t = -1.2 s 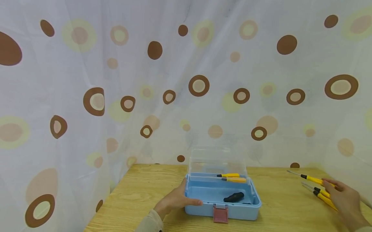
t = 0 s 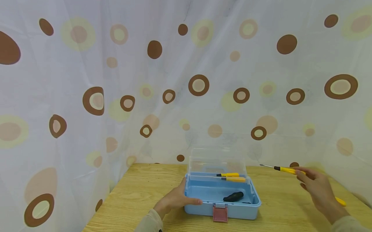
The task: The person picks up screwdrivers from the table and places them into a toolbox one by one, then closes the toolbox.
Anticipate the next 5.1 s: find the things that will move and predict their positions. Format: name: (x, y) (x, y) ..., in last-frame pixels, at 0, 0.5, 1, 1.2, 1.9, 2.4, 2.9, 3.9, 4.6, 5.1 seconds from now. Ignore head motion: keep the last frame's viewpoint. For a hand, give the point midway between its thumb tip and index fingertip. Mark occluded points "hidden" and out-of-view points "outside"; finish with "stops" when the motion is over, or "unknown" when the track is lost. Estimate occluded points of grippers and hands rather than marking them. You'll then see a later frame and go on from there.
small yellow screwdriver with black collar: (285, 169) (267, 167) (251, 167) (247, 168) (237, 168) (231, 171) (230, 173) (218, 163) stops
right hand: (292, 167) (274, 163) (260, 163) (256, 163) (247, 164) (240, 166) (239, 167) (245, 167) (254, 166) (266, 167)

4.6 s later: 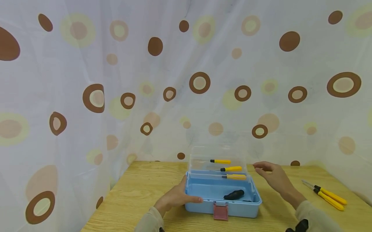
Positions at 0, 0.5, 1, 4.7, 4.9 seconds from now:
yellow screwdriver with black collar: (327, 198) (327, 198) hidden (317, 186) (313, 182)
right hand: (255, 165) (267, 166) (285, 170) (328, 183) (318, 178)

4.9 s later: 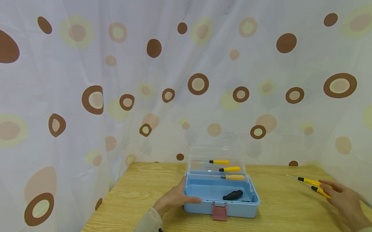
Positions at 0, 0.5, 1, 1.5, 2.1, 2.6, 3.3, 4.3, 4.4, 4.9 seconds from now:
yellow screwdriver with black collar: (310, 182) (303, 175) (294, 171) (279, 169) (259, 166) (245, 166) (237, 169) (226, 164) stops
right hand: (316, 178) (310, 172) (302, 170) (286, 167) (266, 164) (253, 163) (244, 164) (246, 162) (247, 162) (255, 163)

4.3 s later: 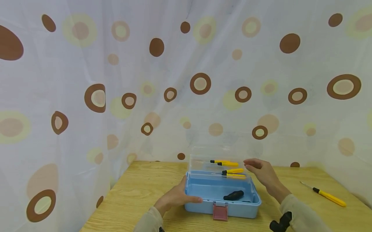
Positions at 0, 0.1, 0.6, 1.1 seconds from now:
right hand: (247, 162) (249, 162) (257, 163) (274, 164)

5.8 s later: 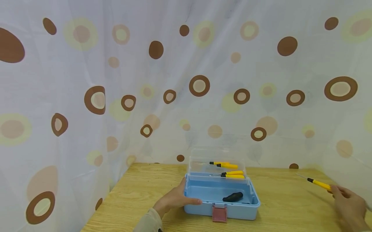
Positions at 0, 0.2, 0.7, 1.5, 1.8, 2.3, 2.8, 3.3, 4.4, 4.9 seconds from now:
yellow flat-head screwdriver with black collar: hidden (319, 184) (307, 178) (287, 174) (279, 173) (263, 170) (248, 168) (237, 169) (232, 170) (228, 168)

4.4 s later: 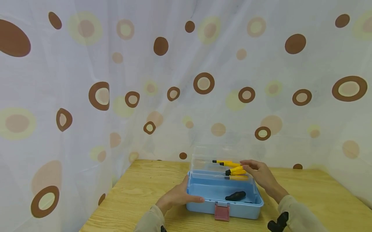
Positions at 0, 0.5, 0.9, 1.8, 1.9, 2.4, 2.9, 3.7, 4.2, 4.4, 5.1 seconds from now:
left hand: (201, 181) (201, 181) (201, 181) (191, 162) (190, 159) (197, 153) stops
right hand: (244, 162) (249, 162) (249, 163) (261, 158) (262, 158) (252, 157) stops

